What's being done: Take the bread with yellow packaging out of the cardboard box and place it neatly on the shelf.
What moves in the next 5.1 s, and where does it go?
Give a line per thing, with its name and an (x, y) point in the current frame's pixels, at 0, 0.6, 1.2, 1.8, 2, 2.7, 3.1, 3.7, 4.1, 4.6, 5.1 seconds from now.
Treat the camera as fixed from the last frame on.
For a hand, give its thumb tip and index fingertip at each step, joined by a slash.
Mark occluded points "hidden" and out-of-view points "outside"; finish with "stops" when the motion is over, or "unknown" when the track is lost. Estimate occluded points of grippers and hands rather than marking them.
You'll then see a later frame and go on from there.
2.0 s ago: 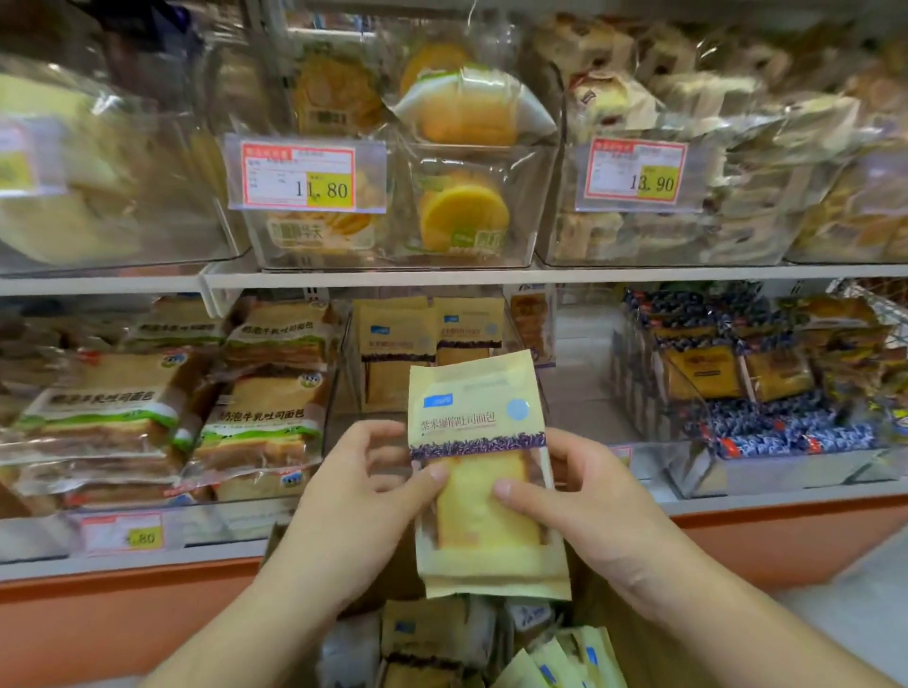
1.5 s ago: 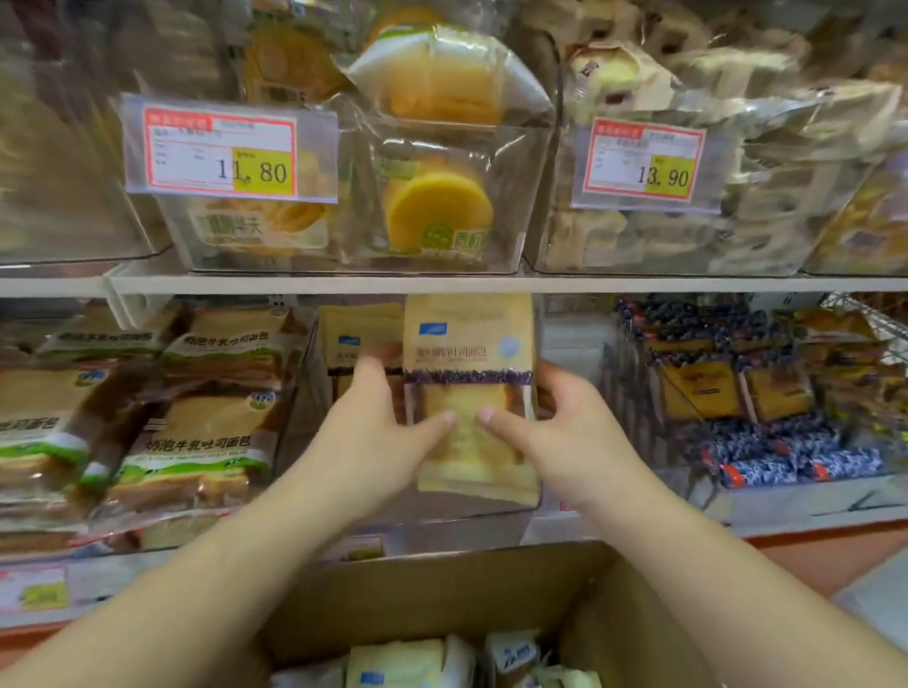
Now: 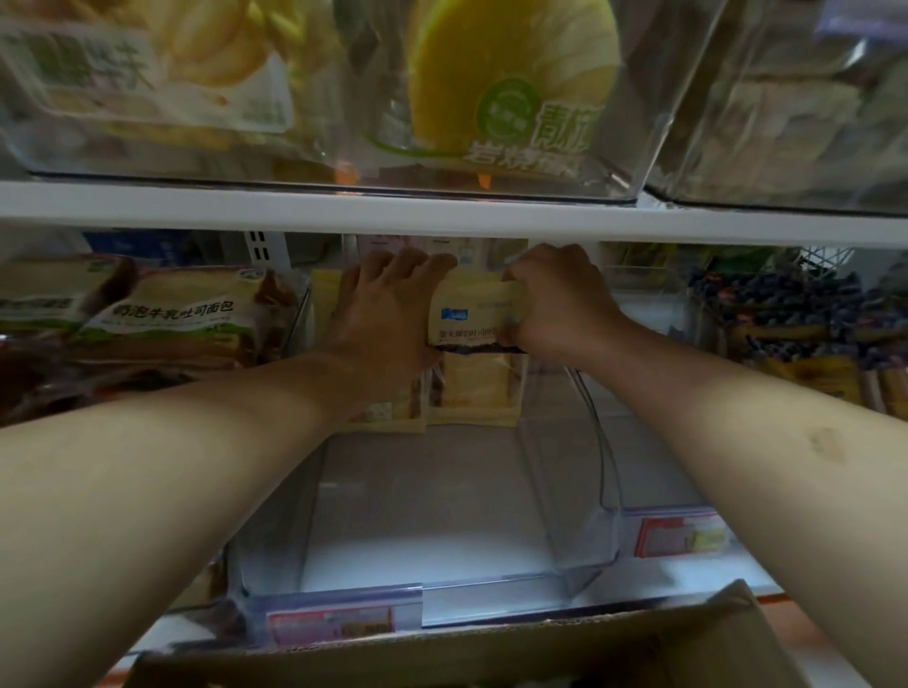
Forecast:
yellow bread packet: (477, 348) (482, 288) stops
yellow bread packet: hidden outside outside outside outside outside outside (479, 371) (485, 368) (478, 382) (477, 381)
left hand: (443, 360)/(445, 266) (450, 572)/(443, 434) outside outside outside (325, 623)/(338, 641) (362, 586)/(353, 515) (450, 339)/(434, 318) (452, 326)/(455, 308) (453, 361)/(448, 312) (459, 353)/(448, 286)
right hand: (499, 340)/(505, 306) (510, 493)/(519, 425) outside outside outside outside (551, 551)/(572, 564) (503, 374)/(516, 323) (503, 364)/(515, 314) (508, 365)/(518, 325) (516, 364)/(536, 318)

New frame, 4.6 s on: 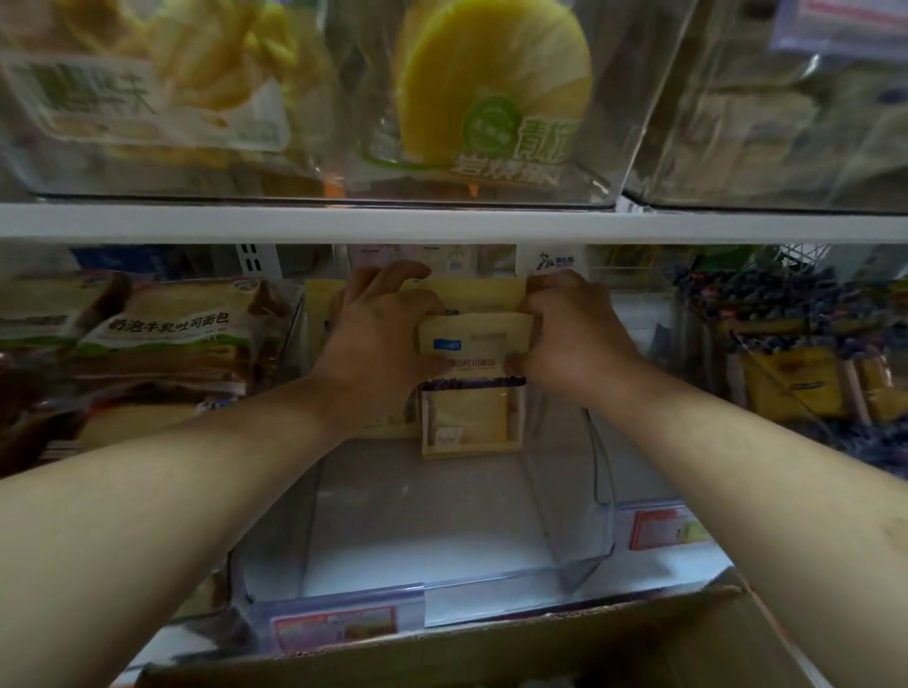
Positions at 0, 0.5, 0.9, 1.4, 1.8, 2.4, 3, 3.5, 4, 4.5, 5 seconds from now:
yellow bread packet: outside outside outside outside outside outside outside (371, 436) (345, 396) (357, 392) (358, 392)
left hand: (447, 365)/(441, 317) (453, 357)/(440, 291) (493, 618)/(475, 498) outside outside outside outside (287, 384)/(285, 373) (318, 341)/(329, 338) (331, 329)/(343, 331) (331, 336)/(340, 322)
right hand: (502, 367)/(510, 327) (510, 365)/(527, 320) (551, 524)/(563, 463) outside outside outside outside/(575, 675) (432, 418)/(431, 357) (387, 381)/(396, 349) (397, 374)/(408, 336) (396, 374)/(406, 313)

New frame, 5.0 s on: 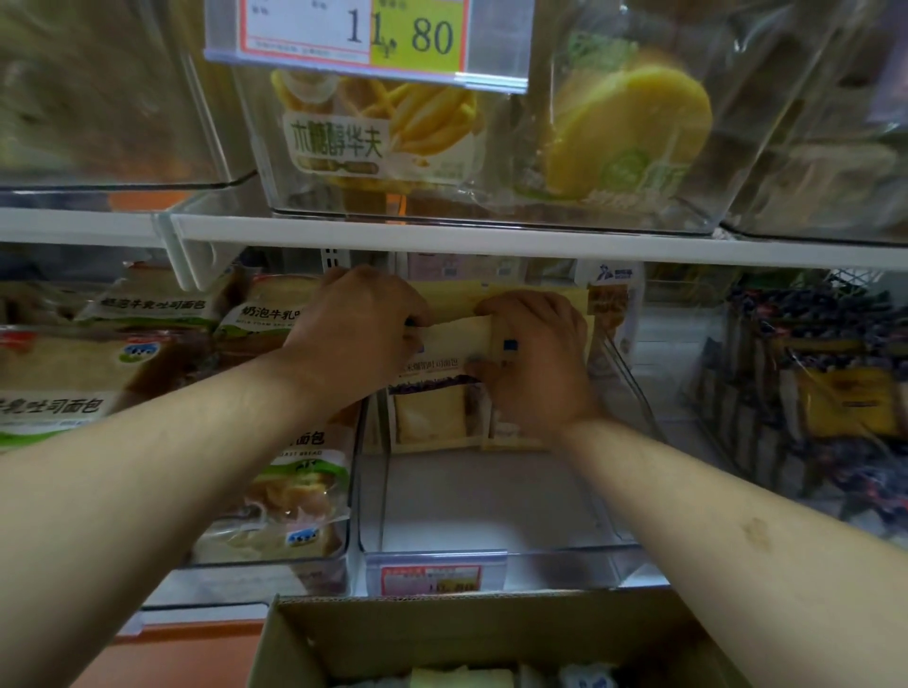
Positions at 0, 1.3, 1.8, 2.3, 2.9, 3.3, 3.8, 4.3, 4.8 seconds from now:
yellow bread packet: (437, 383) (437, 362) stops
yellow bread packet: outside outside outside outside (536, 632) (515, 426) (440, 402) stops
left hand: (420, 331)/(427, 320) outside outside outside (554, 594)/(566, 606) (495, 470)/(503, 418) (415, 356)/(414, 350) (412, 366)/(419, 326) (428, 386)/(428, 320)
right hand: (468, 369)/(480, 315) outside outside outside outside/(552, 535) (546, 460)/(560, 406) (456, 397)/(470, 359) (458, 398)/(492, 340) (484, 405)/(525, 342)

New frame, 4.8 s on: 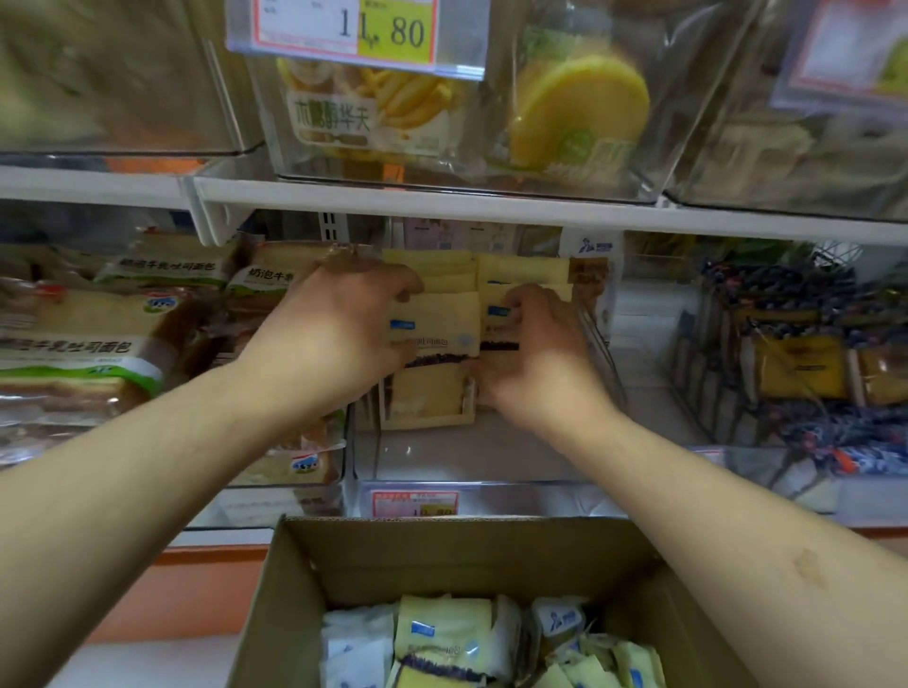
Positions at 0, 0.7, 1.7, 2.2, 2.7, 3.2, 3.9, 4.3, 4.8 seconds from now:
yellow bread packet: outside outside outside (564, 685) (605, 419) (545, 354) (525, 363) stops
left hand: (415, 340)/(416, 282) outside/(442, 646) (462, 684)/(467, 624) outside/(549, 614) (570, 395)/(579, 384) (508, 351)/(508, 303) (493, 350)/(498, 287) (495, 351)/(495, 279) (466, 626)/(463, 521)
right hand: (466, 361)/(506, 306) outside/(523, 665) outside (564, 634)/(600, 615) (637, 439)/(651, 356) (572, 350)/(595, 327) (554, 345)/(559, 307) (563, 338)/(577, 281) (538, 573)/(540, 510)

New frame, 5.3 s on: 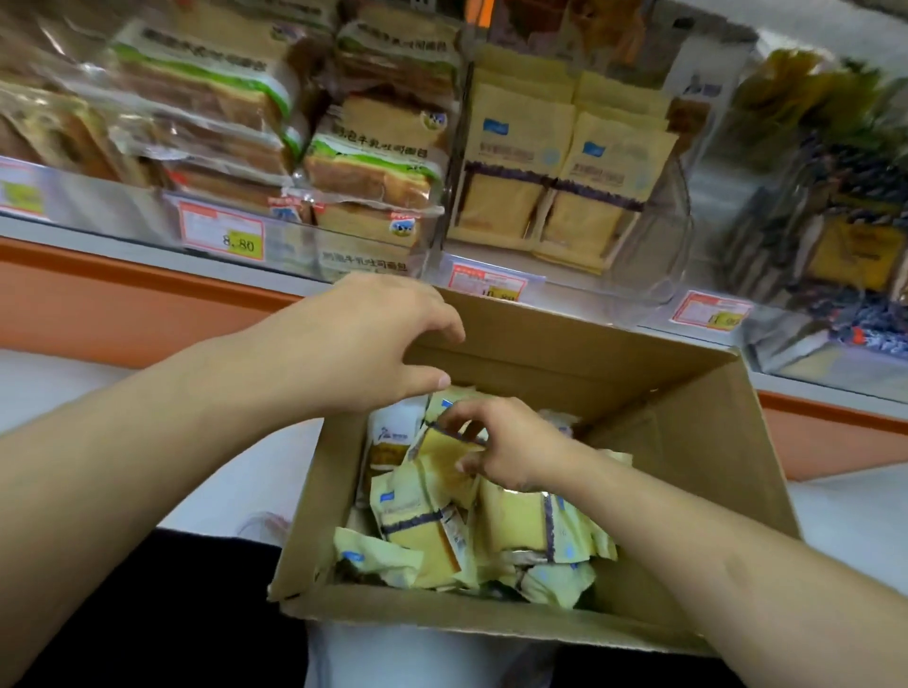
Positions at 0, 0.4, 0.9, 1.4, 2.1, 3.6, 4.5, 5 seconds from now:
yellow bread packet: (421, 528) (419, 525) (447, 482) (555, 364) (653, 105) (517, 184) stops
left hand: (462, 374)/(478, 326) (465, 377)/(483, 346) (481, 391)/(492, 363) (542, 370)/(542, 301) (619, 110)/(621, 46) (503, 150)/(524, 77) (464, 369)/(469, 311) (471, 377)/(480, 325)
right hand: (457, 466)/(438, 426) (423, 485)/(419, 470) (476, 455)/(481, 447) (609, 328)/(629, 325) (664, 152)/(696, 65) (551, 202)/(585, 158) (487, 447)/(493, 397) (485, 444)/(483, 396)

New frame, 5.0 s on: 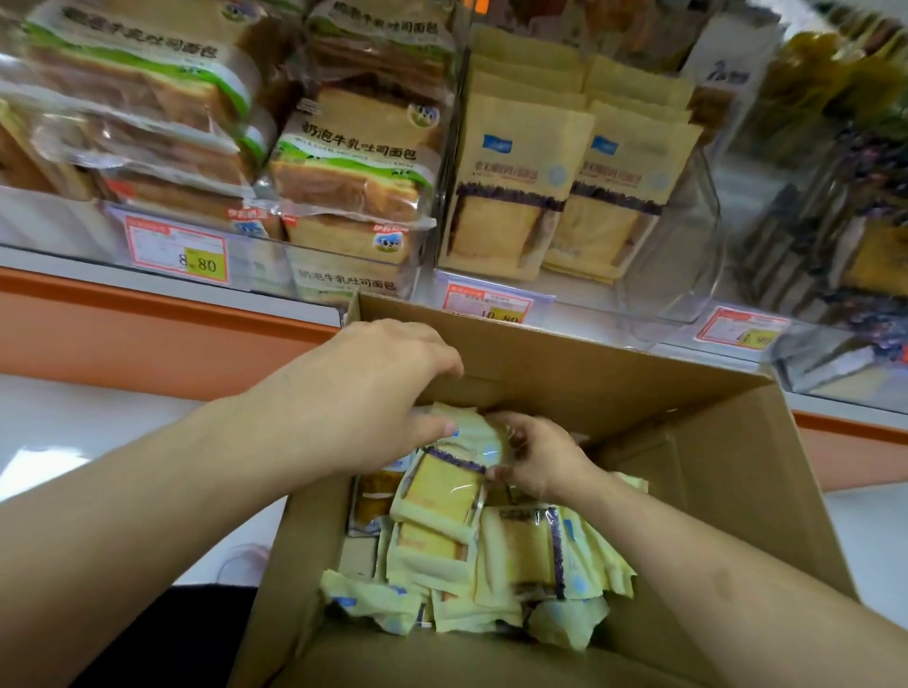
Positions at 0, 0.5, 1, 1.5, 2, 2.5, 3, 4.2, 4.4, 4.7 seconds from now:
yellow bread packet: (447, 474) (439, 489) (470, 469) (540, 417) (614, 196) (519, 207) (502, 221) (512, 213) stops
yellow bread packet: (431, 555) (431, 555) (431, 555) (431, 555) (431, 555) (431, 555) (431, 555) (431, 555) (422, 528) (412, 526)
left hand: (468, 415)/(478, 351) (464, 414)/(473, 364) (494, 411)/(499, 349) (611, 381)/(577, 370) (650, 191)/(669, 104) (510, 176)/(508, 122) (478, 184)/(494, 117) (448, 440)/(471, 365) (453, 433)/(480, 361) (452, 433)/(471, 369)
right hand: (486, 472)/(483, 418) (484, 475)/(491, 467) (523, 436)/(512, 414) (650, 394)/(667, 309) (716, 206)/(755, 103) (562, 207)/(579, 150) (533, 226)/(559, 182) (477, 514)/(472, 468) (474, 510)/(464, 465) (459, 517)/(454, 468)

